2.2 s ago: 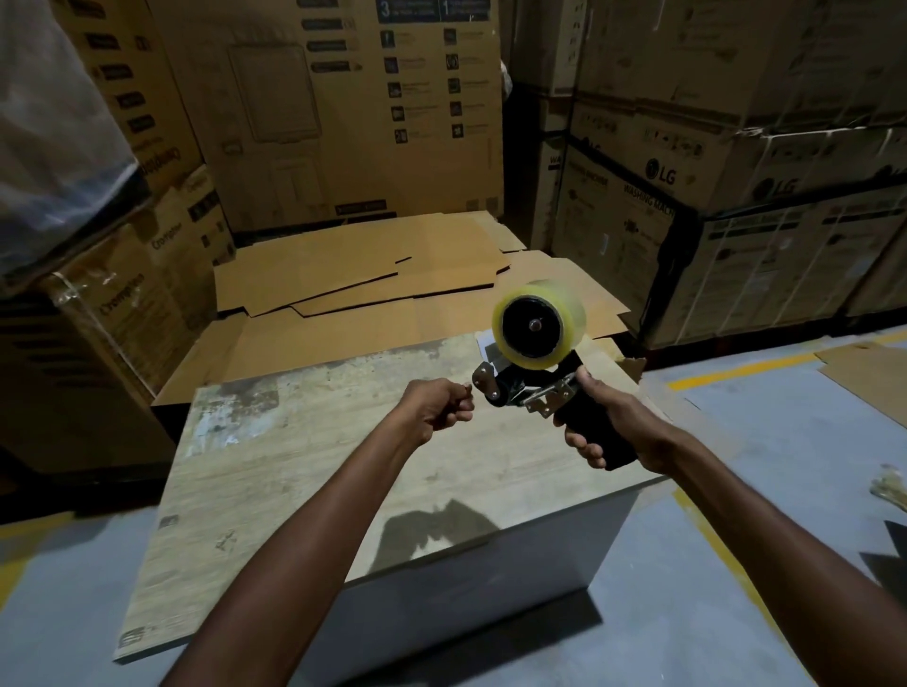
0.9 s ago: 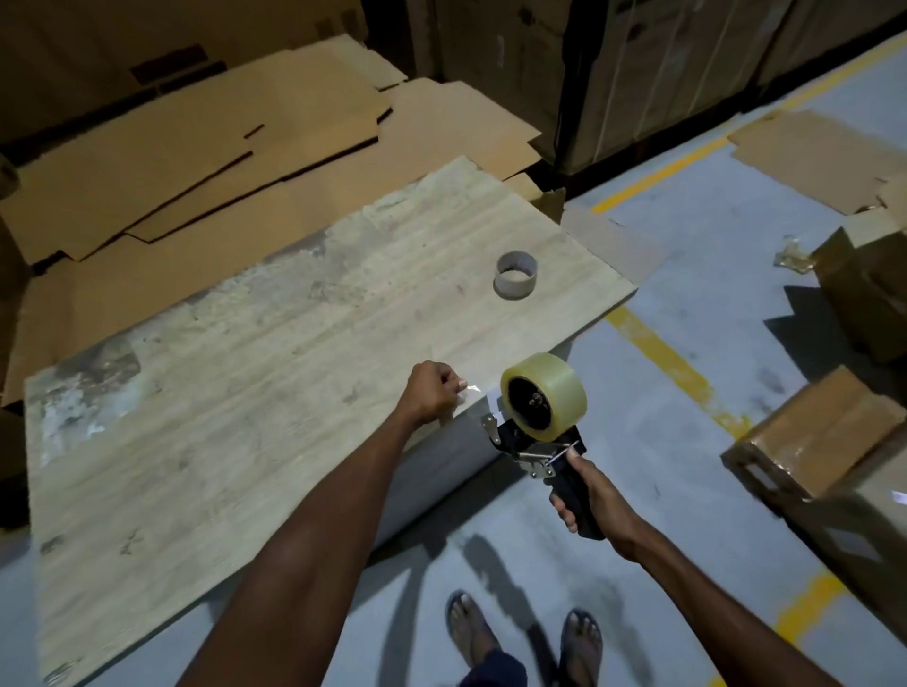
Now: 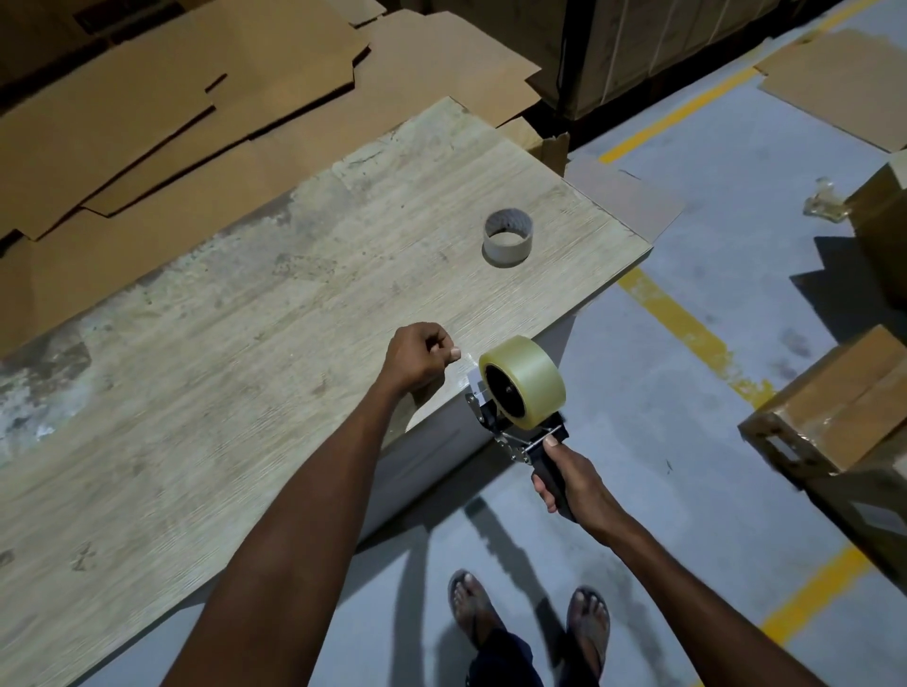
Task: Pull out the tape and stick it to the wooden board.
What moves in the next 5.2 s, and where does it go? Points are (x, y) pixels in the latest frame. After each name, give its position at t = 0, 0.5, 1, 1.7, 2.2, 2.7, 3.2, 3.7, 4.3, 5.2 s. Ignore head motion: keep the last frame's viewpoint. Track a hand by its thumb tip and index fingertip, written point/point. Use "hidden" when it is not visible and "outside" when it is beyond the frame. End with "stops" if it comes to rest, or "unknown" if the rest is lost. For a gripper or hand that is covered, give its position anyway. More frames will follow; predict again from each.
tape dispenser gun with clear tape roll: (523, 422) (522, 448) (587, 403) (566, 428) (609, 408) (621, 386) (643, 347) (637, 370) (547, 409) (522, 435)
strip of clear tape: (462, 361) hidden hidden hidden hidden hidden (518, 378) (501, 364) (466, 367) (455, 380)
left hand: (457, 355)/(448, 356) (430, 354)/(434, 340) (461, 367)/(473, 336) (482, 360)/(500, 334) (458, 342)/(468, 339) (442, 347)/(452, 385) (496, 366)/(547, 409) (488, 340)/(483, 362) (463, 343)/(451, 362) (430, 345)/(424, 361)
right hand: (544, 439)/(539, 483) (548, 468)/(548, 505) (612, 411)/(582, 471) (599, 429)/(580, 489) (637, 408)/(610, 460) (642, 387)/(612, 450) (671, 349)/(637, 421) (672, 381)/(643, 455) (555, 436)/(553, 467) (531, 461)/(534, 492)

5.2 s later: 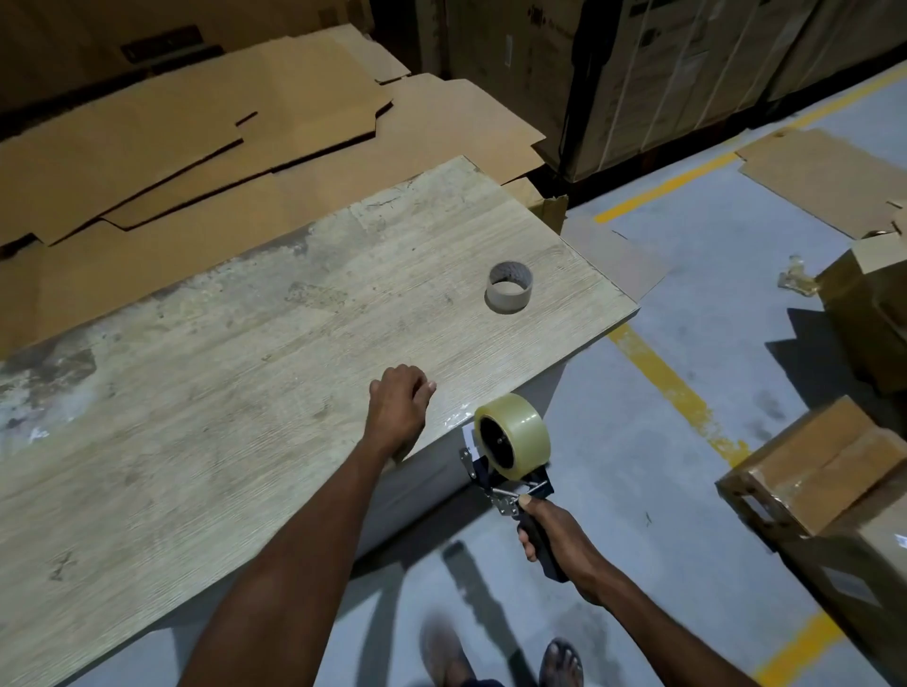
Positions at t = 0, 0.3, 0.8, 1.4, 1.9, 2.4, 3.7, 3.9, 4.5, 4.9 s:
tape dispenser gun with clear tape roll: (512, 473) (512, 473) (514, 468) (522, 470) (514, 461) (516, 461) (511, 473) (520, 489) (491, 472) (489, 464)
left hand: (431, 380)/(424, 395) (438, 424)/(445, 399) (460, 417)/(446, 422) (449, 413)/(446, 424) (430, 407)/(449, 412) (436, 411)/(452, 402) (451, 402)/(453, 396) (451, 402)/(454, 395) (451, 403)/(453, 401) (450, 400)/(451, 405)
right hand: (519, 498)/(521, 529) (520, 497)/(518, 523) (523, 491)/(519, 517) (529, 492)/(525, 516) (522, 486)/(518, 510) (522, 484)/(526, 515) (515, 503)/(526, 538) (526, 520)/(532, 558) (495, 492)/(509, 528) (487, 484)/(490, 524)

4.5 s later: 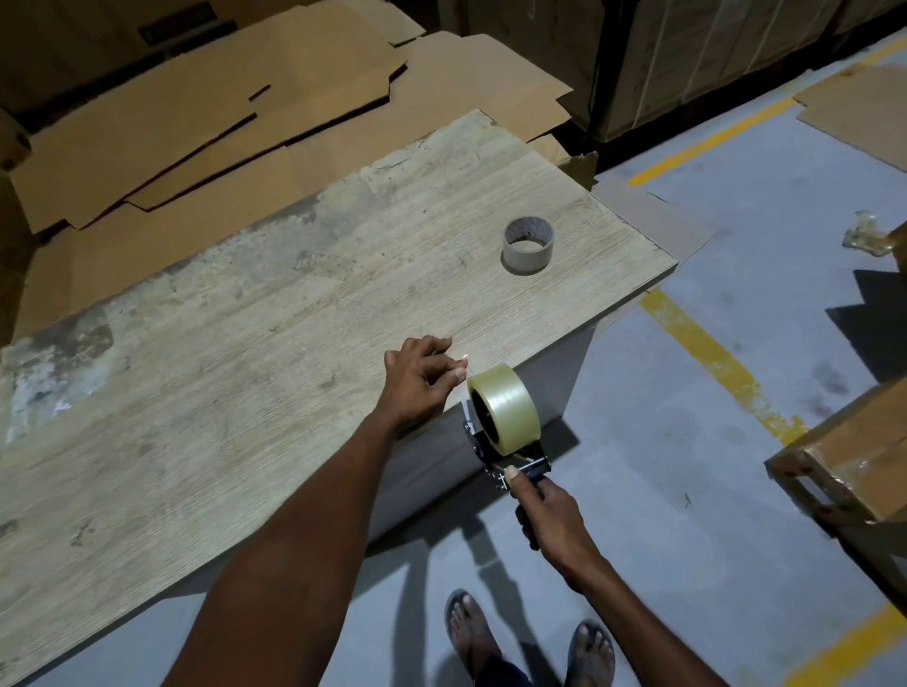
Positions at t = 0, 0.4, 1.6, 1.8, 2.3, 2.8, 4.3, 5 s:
tape dispenser gun with clear tape roll: (506, 445) (504, 436) (615, 411) (677, 377) (505, 180) (399, 216) (384, 242) (386, 242)
left hand: (463, 372)/(465, 370) (462, 369)/(464, 374) (448, 362)/(462, 350) (451, 361)/(462, 351) (449, 357)/(458, 346) (373, 372)/(379, 350) (288, 388)/(288, 355) (312, 407)/(318, 380)
right hand: (509, 466)/(525, 505) (502, 458)/(505, 500) (604, 423)/(585, 458) (659, 392)/(633, 425) (510, 198)/(500, 257) (412, 215)/(400, 274) (421, 247)/(415, 290) (426, 254)/(421, 298)

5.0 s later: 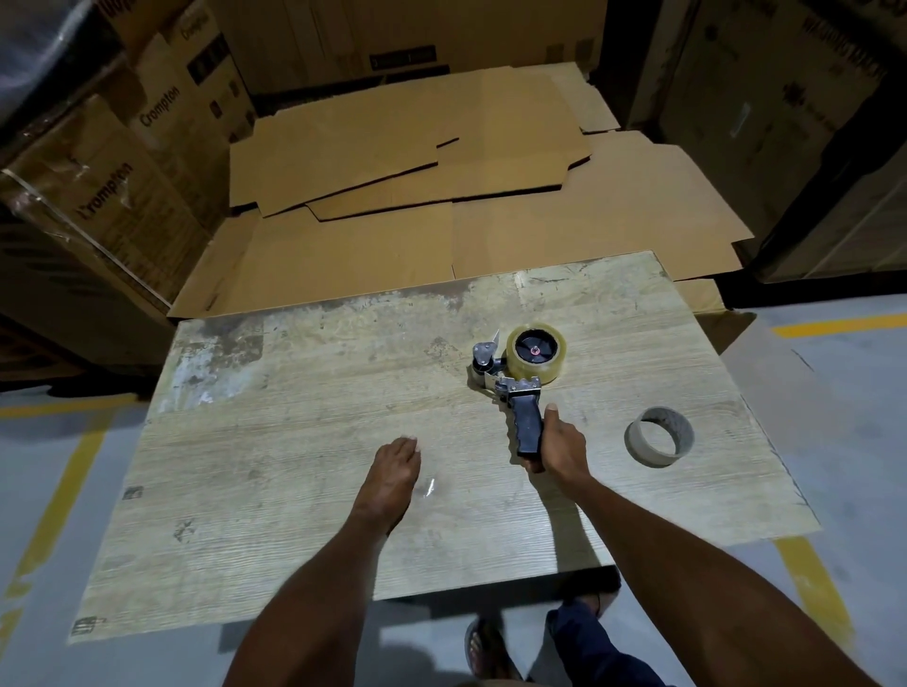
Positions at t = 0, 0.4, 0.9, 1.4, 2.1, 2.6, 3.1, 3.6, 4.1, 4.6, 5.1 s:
tape dispenser gun with clear tape roll: (522, 381) (522, 381) (522, 381) (522, 381) (521, 376) (529, 372) (541, 363) (544, 370) (544, 375) (543, 383) (531, 389)
strip of clear tape: (431, 487) (431, 487) hidden hidden hidden hidden hidden (402, 408) (396, 416) (389, 424) (383, 432)
left hand: (394, 493)/(409, 470) (404, 494)/(416, 480) (392, 491)/(409, 474) (419, 468)/(421, 470) (420, 427)/(412, 445) (412, 432)/(434, 415) (415, 425)/(420, 434) (424, 392)/(416, 421) (426, 402)/(426, 419) (425, 399)/(435, 382) (402, 409)/(414, 396)
right hand: (554, 406)/(532, 442) (555, 408)/(533, 443) (547, 404)/(532, 440) (550, 407)/(552, 429) (506, 413)/(524, 375) (531, 393)/(540, 360) (548, 381)/(556, 350) (551, 393)/(558, 356) (553, 398)/(559, 361) (547, 406)/(559, 368) (522, 418)/(546, 394)

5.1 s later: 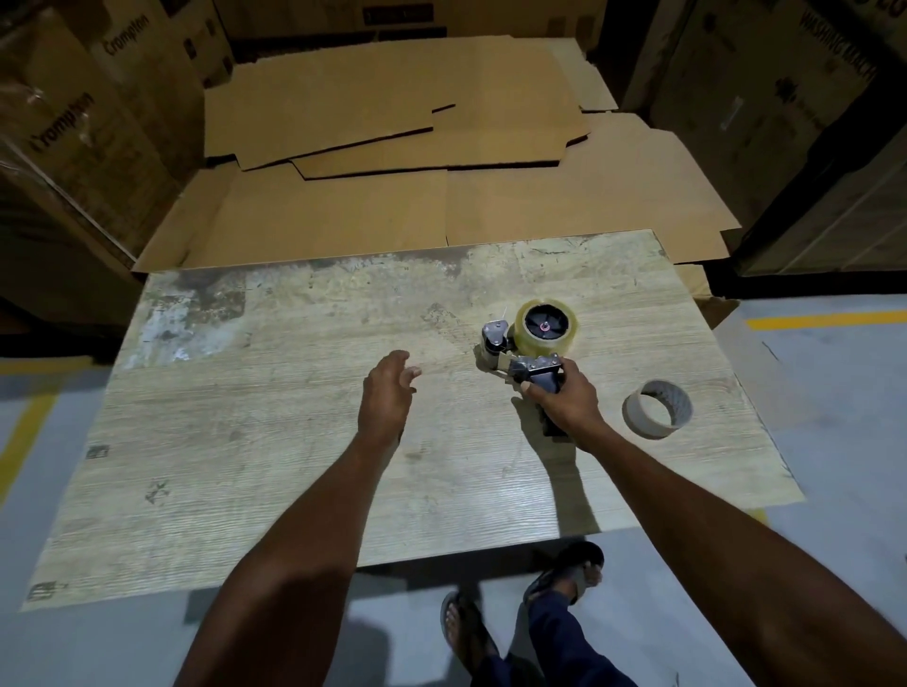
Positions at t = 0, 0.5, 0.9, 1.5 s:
strip of clear tape: (411, 374) (326, 406) (290, 410) hidden
left hand: (399, 373)/(413, 360) (331, 405)/(307, 378) (284, 421)/(296, 413) (284, 432)/(286, 438)
right hand: (524, 385)/(547, 363) (543, 410)/(569, 396) (543, 408)/(563, 398) (547, 411)/(564, 405)

